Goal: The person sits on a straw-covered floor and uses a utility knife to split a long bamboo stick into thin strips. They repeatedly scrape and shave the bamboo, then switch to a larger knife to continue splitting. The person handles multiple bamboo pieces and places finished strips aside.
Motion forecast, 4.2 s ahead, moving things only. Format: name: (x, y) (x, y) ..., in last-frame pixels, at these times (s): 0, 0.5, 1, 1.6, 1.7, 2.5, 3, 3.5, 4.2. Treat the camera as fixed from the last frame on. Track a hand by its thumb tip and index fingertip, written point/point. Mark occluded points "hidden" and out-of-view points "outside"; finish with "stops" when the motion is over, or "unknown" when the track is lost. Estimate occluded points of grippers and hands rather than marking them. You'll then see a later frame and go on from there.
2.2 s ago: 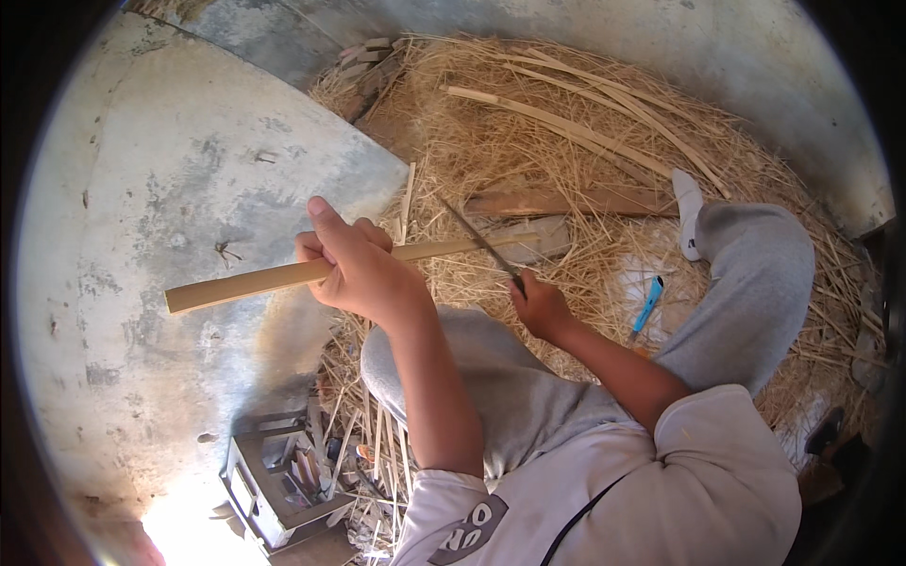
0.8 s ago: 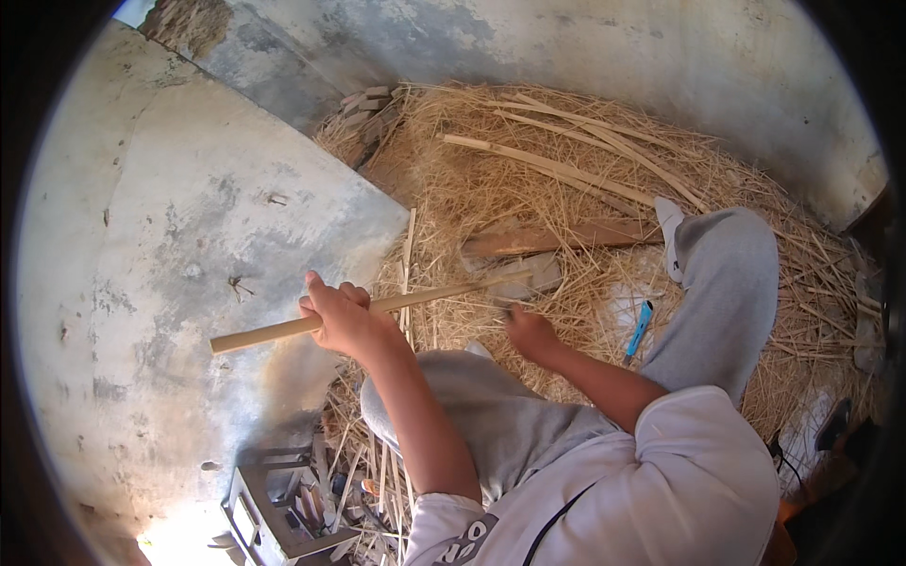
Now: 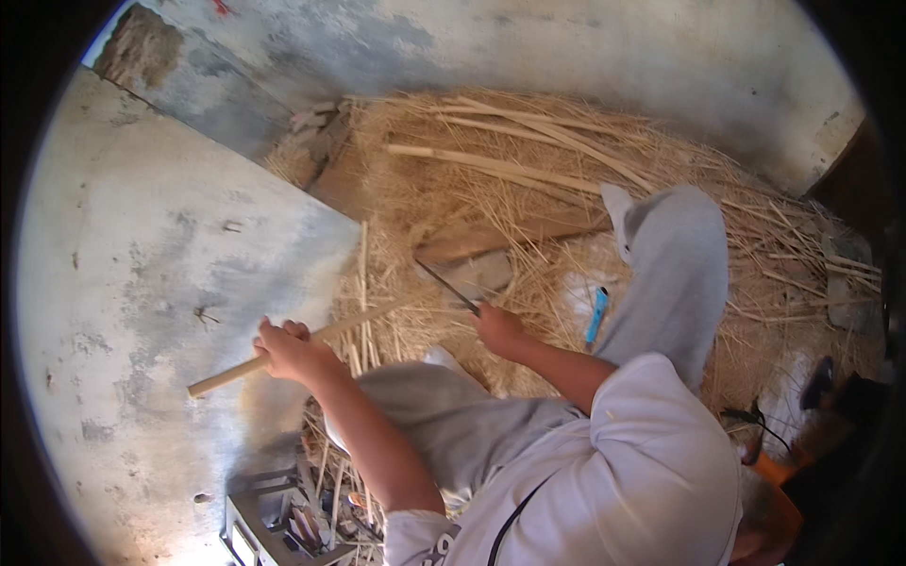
long flat bamboo strip: (333, 330) (355, 309) (358, 306) (350, 302) (349, 300) (346, 309) (359, 272) (354, 254) (433, 236)
large black-handled knife: (459, 296) (410, 312) (503, 297) (449, 304) (489, 298) (511, 328) stops
blue utility knife: (596, 316) (596, 316) (596, 316) (596, 316) (596, 316) (596, 316) (593, 314) (539, 242) (553, 142)
left hand: (265, 321)/(272, 341) (265, 294)/(271, 327) (270, 291)/(276, 323) (275, 281)/(279, 316) (274, 280)/(276, 315) (244, 309)/(254, 344) (213, 348)/(244, 373) (217, 359)/(249, 374) (383, 439)/(369, 418)
right hand: (463, 328)/(475, 324) (453, 331)/(463, 324) (503, 320)/(513, 321) (480, 324)/(490, 326) (494, 320)/(503, 322) (555, 314)/(563, 312) (583, 324)/(582, 318) (535, 244)/(539, 244) (523, 76)/(507, 114)

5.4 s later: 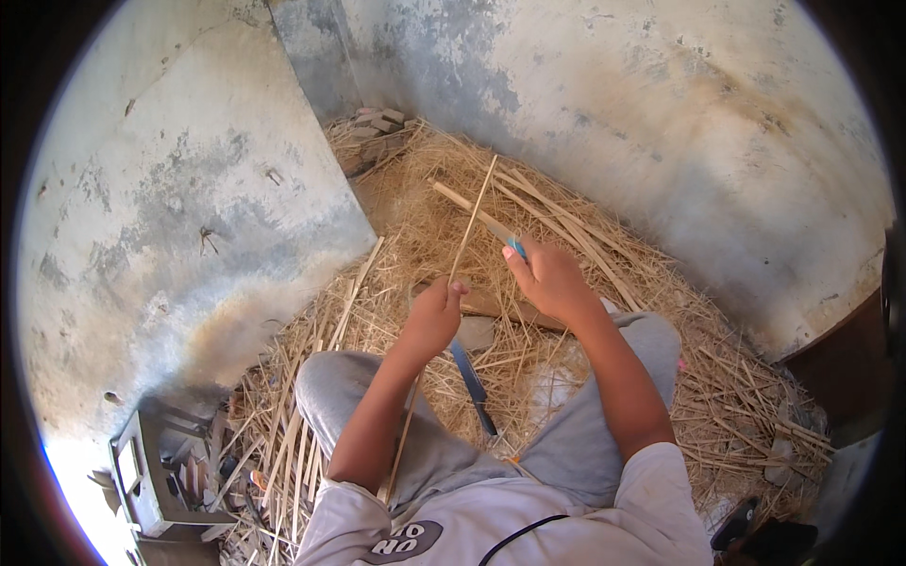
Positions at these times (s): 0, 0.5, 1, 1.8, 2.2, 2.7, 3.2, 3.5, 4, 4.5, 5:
long flat bamboo strip: (442, 308) (449, 323) (448, 331) (445, 312) (464, 308) (455, 306) (455, 305) (452, 308) (445, 317) (436, 315) (435, 319)
blue utility knife: (520, 252) (478, 261) (505, 230) (570, 230) (532, 253) (503, 257) (497, 255) (491, 255) (512, 212) (485, 258) (487, 254)
left hand: (456, 286)/(458, 288) (458, 302)/(454, 304) (457, 320)/(454, 319) (459, 310)/(468, 318) (506, 290)/(505, 275) (493, 293)/(487, 294) (490, 291)/(485, 287) (483, 291)/(478, 288) (459, 270)/(476, 298) (456, 278)/(453, 293) (453, 284)/(449, 291)
right hand: (512, 247)/(527, 264) (478, 270)/(498, 271) (500, 240)/(517, 246) (558, 227)/(553, 218) (521, 228)/(491, 230) (550, 241)/(563, 233) (529, 221)/(521, 196) (491, 250)/(498, 259) (505, 224)/(515, 235) (477, 260)/(501, 272) (475, 258)/(500, 268)

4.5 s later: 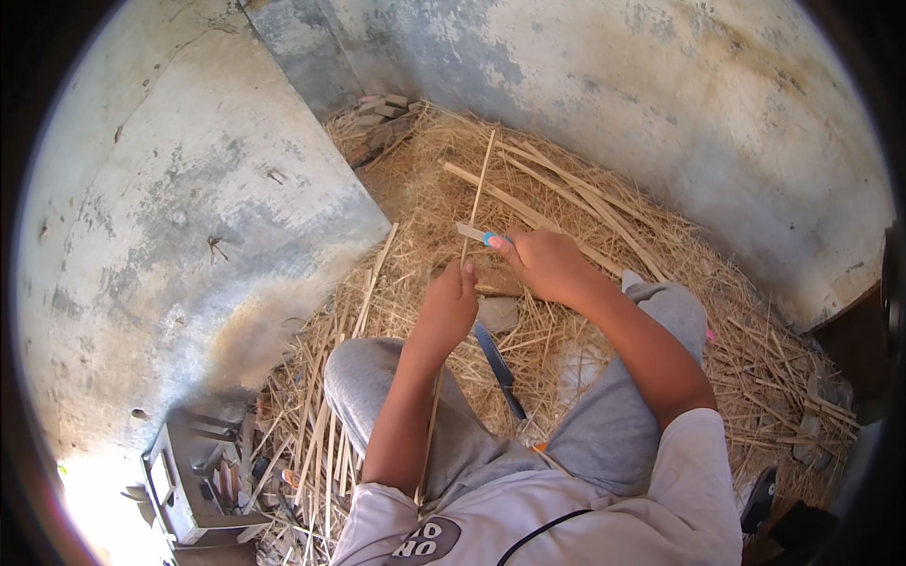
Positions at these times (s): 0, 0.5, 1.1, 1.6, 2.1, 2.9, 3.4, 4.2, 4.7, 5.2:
long flat bamboo strip: (453, 304) (452, 308) (462, 316) (471, 329) (468, 326) (455, 319) (476, 313) (469, 305) (464, 310) (438, 328)
blue utility knife: (497, 242) (500, 237) (515, 224) (550, 190) (543, 200) (496, 269) (542, 208) (512, 250) (516, 232) (606, 170)
left hand: (470, 264)/(469, 280) (469, 271)/(465, 277) (476, 295)/(471, 300) (479, 317)/(472, 318) (475, 323)/(468, 324) (467, 312)/(462, 314) (485, 316)/(483, 318) (482, 293)/(477, 307) (480, 290)/(473, 298) (452, 312)/(443, 322)
right hand: (491, 244)/(519, 253) (489, 241)/(517, 249) (509, 226)/(532, 235) (533, 196)/(553, 222) (528, 206)/(548, 230) (489, 270)/(513, 274) (534, 208)/(551, 237) (505, 260)/(529, 256) (511, 242)/(538, 242) (597, 168)/(609, 195)

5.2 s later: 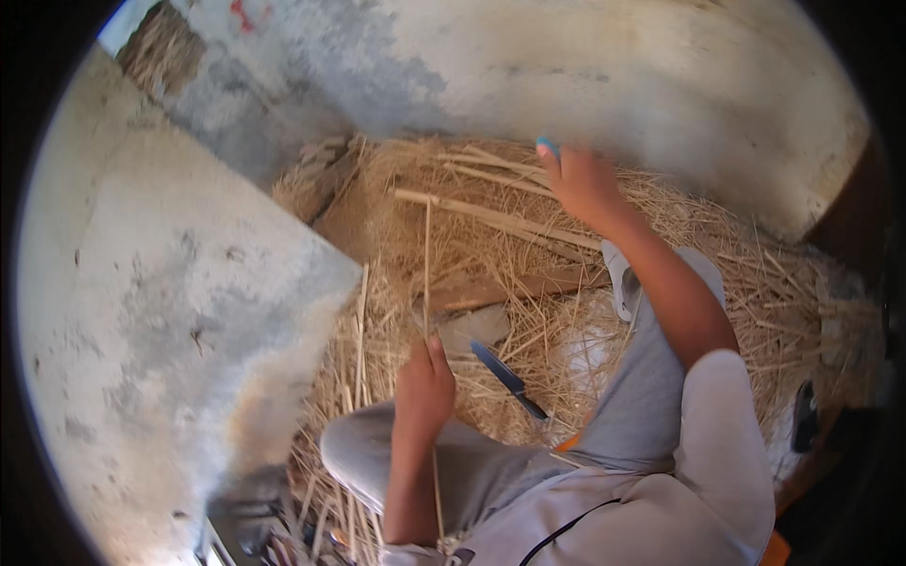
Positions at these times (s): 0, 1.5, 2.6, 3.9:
long flat bamboo strip: (428, 361) (448, 347) (442, 353) (453, 341)
blue utility knife: (551, 151) (476, 260) (475, 228) (478, 249)
left hand: (436, 342)/(431, 353) (450, 327)/(455, 340) (451, 342)/(449, 351) (454, 322)/(465, 346)
right hand: (540, 152)/(561, 175) (471, 265)/(497, 274) (474, 231)/(497, 226) (473, 263)/(504, 248)

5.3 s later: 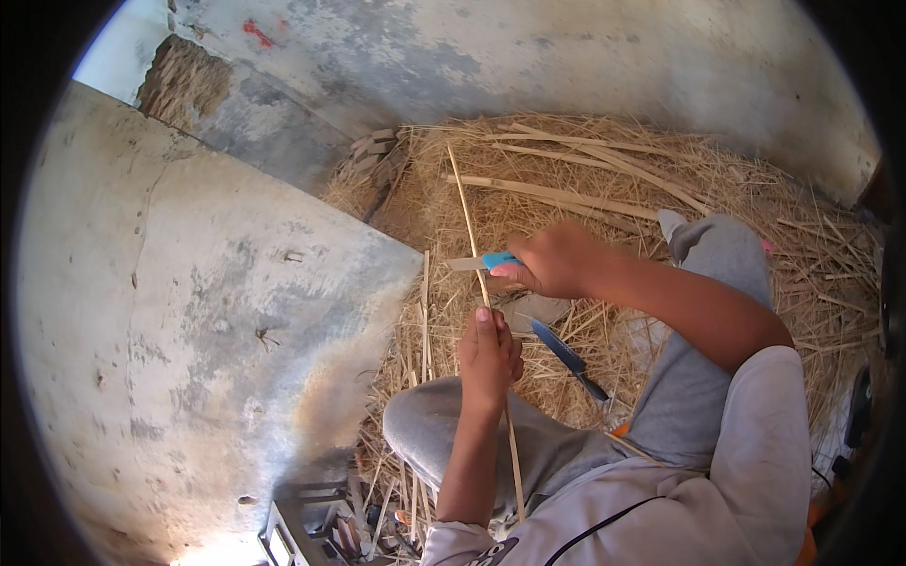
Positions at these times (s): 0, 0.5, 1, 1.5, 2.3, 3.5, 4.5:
long flat bamboo strip: (490, 323) (503, 334) (516, 347) (488, 334) (486, 349) (505, 342) (489, 338)
blue utility knife: (505, 260) (520, 154) (616, 89) (504, 295) (595, 77) (534, 225) (506, 257)
left hand: (479, 308)/(503, 326) (493, 316)/(516, 337) (510, 346)/(528, 362) (499, 328)/(509, 351) (499, 350)/(505, 378) (505, 333)/(514, 358) (495, 336)/(497, 354)
right hand: (499, 274)/(529, 260) (509, 166)/(546, 159) (597, 83)/(605, 116) (495, 310)/(527, 295) (584, 79)/(612, 105) (522, 233)/(559, 243) (499, 277)/(526, 250)

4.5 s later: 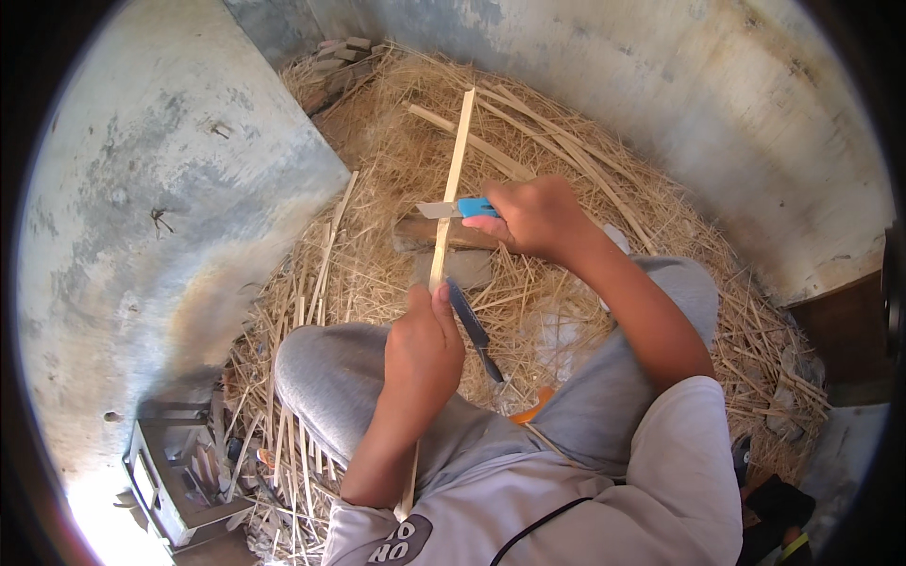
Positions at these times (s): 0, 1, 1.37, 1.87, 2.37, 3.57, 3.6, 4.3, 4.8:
long flat bamboo strip: (435, 290) (436, 291) (443, 306) (443, 287) (474, 296) (466, 296) (461, 291) (474, 309) (468, 296)
blue utility knife: (481, 208) (459, 188) (541, 93) (479, 217) (537, 164) (575, 134) (570, 134) (555, 165) (557, 162)
left hand: (445, 290)/(436, 310) (448, 252)/(440, 275) (454, 296)/(450, 310) (453, 270)/(449, 286) (481, 277)/(479, 299) (472, 293)/(477, 315) (465, 287)/(471, 308) (484, 298)/(475, 314) (472, 294)/(472, 323)
right hand: (468, 226)/(504, 209) (445, 192)/(459, 196) (520, 108)/(525, 120) (474, 228)/(492, 227) (543, 174)/(546, 177) (571, 156)/(578, 166) (568, 152)/(575, 161) (560, 181)/(563, 184) (550, 174)/(558, 186)

